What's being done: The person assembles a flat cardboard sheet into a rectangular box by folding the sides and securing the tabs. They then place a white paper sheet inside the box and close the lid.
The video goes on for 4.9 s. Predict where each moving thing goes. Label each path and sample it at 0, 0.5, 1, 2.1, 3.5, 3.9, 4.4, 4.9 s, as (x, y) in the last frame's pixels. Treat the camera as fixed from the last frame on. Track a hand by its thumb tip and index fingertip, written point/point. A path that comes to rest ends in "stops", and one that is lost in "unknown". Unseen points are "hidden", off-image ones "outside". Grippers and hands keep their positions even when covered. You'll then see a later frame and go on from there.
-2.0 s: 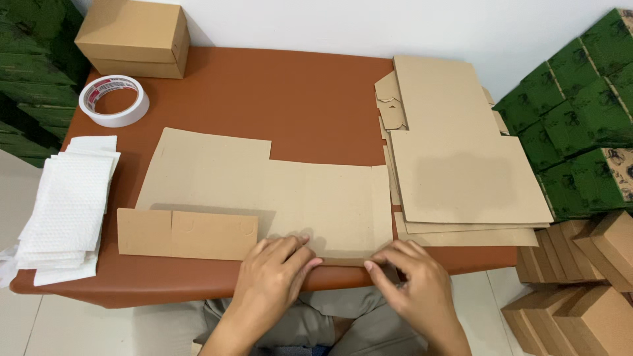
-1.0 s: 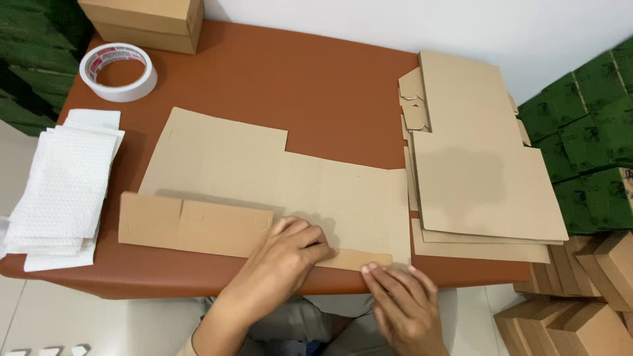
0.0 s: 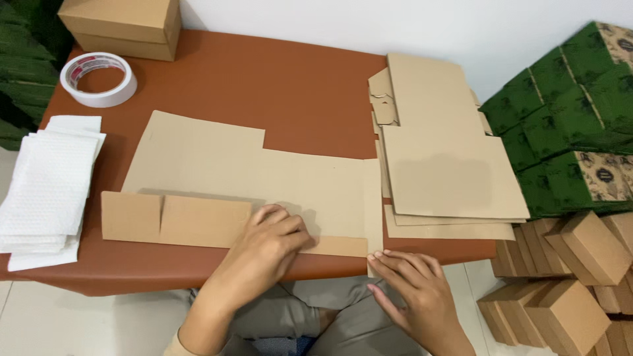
brown cardboard box blank: (255, 190) (253, 190) (255, 188) (262, 201) (213, 178) (255, 175) (244, 189) (239, 186)
left hand: (301, 241)/(310, 246) (365, 260)/(357, 254) (365, 249)/(367, 245) (365, 274)/(384, 263) (61, 189)/outside (297, 276)/(303, 226) (323, 250)/(332, 222) (322, 249)/(335, 220)
right hand: (370, 286)/(368, 260) (380, 256)/(381, 243) (378, 256)/(374, 248) (412, 274)/(426, 254) (361, 233)/(358, 234) (341, 250)/(330, 245) (365, 245)/(355, 241) (353, 212)/(371, 189)

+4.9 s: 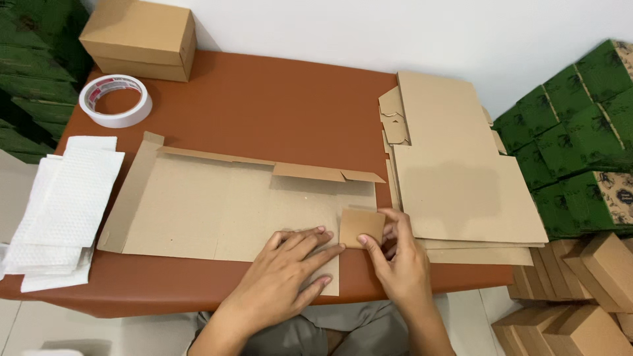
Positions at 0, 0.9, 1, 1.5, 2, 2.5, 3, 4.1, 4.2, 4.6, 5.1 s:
left hand: (330, 278)/(344, 247) (332, 278)/(342, 233) (331, 279)/(342, 233) (332, 281)/(340, 229) (338, 289)/(335, 239) (338, 289)/(338, 246) (337, 288)/(342, 243) (325, 308)/(322, 239) (310, 310)/(309, 230) (303, 304)/(304, 236) (288, 270)/(283, 241)
right hand: (363, 237)/(381, 214) (365, 266)/(360, 243) (360, 263)/(357, 243) (366, 262)/(363, 243) (367, 257)/(363, 226) (374, 254)/(366, 250) (365, 244)/(385, 212) (353, 263)/(349, 241) (350, 268)/(347, 240) (320, 301)/(328, 243) (326, 267)/(325, 252)

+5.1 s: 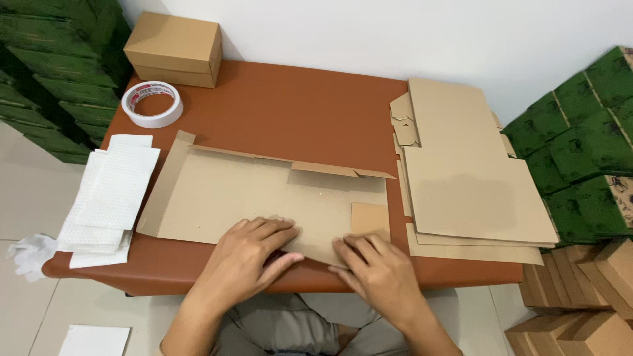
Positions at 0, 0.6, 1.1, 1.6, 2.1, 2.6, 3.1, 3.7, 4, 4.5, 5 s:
brown cardboard box blank: (269, 205) (276, 210) (275, 209) (274, 210) (275, 211) (294, 212) stops
left hand: (302, 258)/(297, 232) (299, 236)/(289, 231) (297, 235)/(307, 225) (287, 231)/(307, 225) (283, 231)/(307, 226) (288, 275)/(284, 219) (288, 260)/(286, 241) (277, 245)/(273, 248) (276, 240)/(269, 227) (271, 233)/(277, 228) (270, 233)/(278, 226)
right hand: (337, 258)/(336, 244) (348, 238)/(369, 249) (350, 255)/(333, 245) (301, 254)/(291, 241) (371, 277)/(348, 251) (398, 242)/(385, 230) (337, 253)/(330, 233) (305, 239)/(309, 245) (305, 237)/(311, 228) (294, 253)/(284, 242) (316, 259)/(293, 242)

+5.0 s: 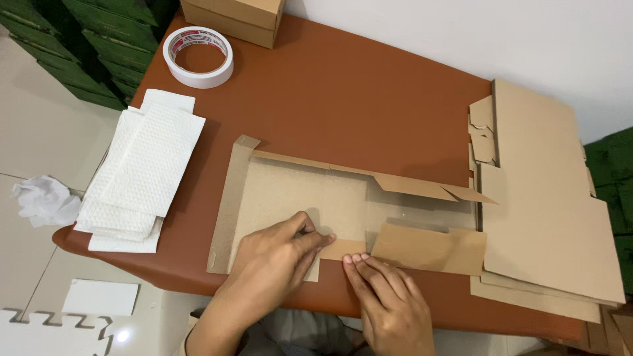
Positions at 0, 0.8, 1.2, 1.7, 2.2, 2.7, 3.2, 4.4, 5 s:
left hand: (322, 244)/(330, 236) (283, 311)/(277, 247) (274, 306)/(274, 257) (229, 271)/(256, 252) (255, 256)/(246, 254) (253, 228)/(235, 230) (246, 236)/(238, 239) (202, 274)/(236, 234) (215, 229)/(213, 237)
right hand: (370, 284)/(346, 259) (346, 302)/(344, 257) (303, 309)/(309, 252) (301, 303)/(306, 249) (304, 260)/(305, 256) (308, 241)/(315, 236) (320, 271)/(297, 250) (336, 267)/(320, 254) (268, 258)/(257, 247)

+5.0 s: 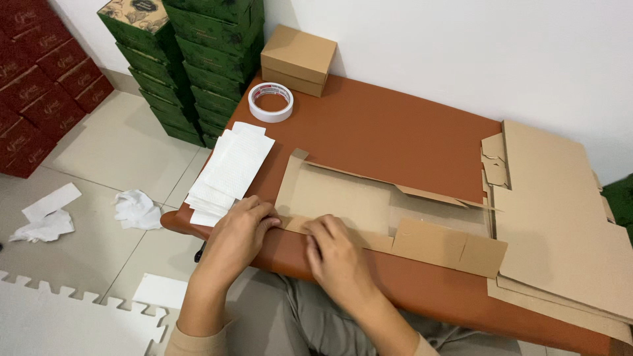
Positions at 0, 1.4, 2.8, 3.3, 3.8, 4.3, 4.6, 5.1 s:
brown cardboard box blank: (380, 210) (379, 210) (391, 208) (395, 231) (389, 220) (387, 218) (391, 220) (400, 209)
left hand: (273, 217)/(271, 224) (272, 215)/(280, 210) (346, 246)/(343, 213) (351, 264)/(382, 215) (383, 309)/(425, 284) (388, 308)/(432, 281) (386, 302)/(430, 284) (378, 273)/(393, 277)
right hand: (312, 240)/(304, 231) (289, 245)/(279, 225) (483, 282)/(490, 281) (406, 345)/(414, 338) (442, 322)/(480, 295) (424, 321)/(443, 286) (432, 312)/(440, 283) (424, 289)/(444, 264)

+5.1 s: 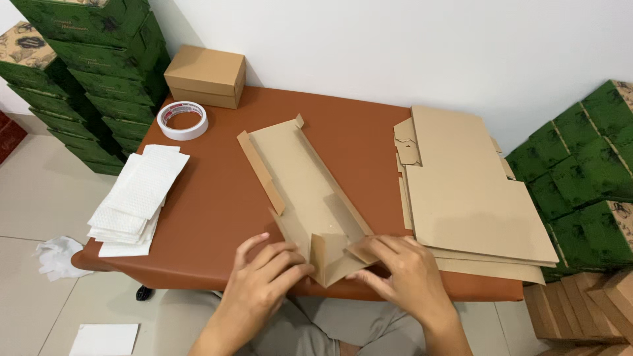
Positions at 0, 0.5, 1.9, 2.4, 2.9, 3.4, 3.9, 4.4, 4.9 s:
brown cardboard box blank: (310, 202) (283, 186) (276, 192) (276, 192) (273, 188) (268, 193) (268, 194) (272, 192) (276, 194)
left hand: (292, 267)/(309, 269) (326, 242)/(315, 248) (316, 254)/(316, 264) (317, 248)/(321, 255) (317, 238)/(321, 244) (321, 249)/(312, 264) (320, 249)/(321, 251) (314, 248)/(320, 255) (313, 249)/(320, 266)
right hand: (346, 274)/(360, 246) (339, 249)/(341, 244) (337, 246)/(329, 243) (336, 247)/(329, 242) (335, 244)/(327, 241) (335, 251)/(327, 248) (333, 246)/(349, 251) (332, 249)/(343, 250) (350, 200)/(357, 190)

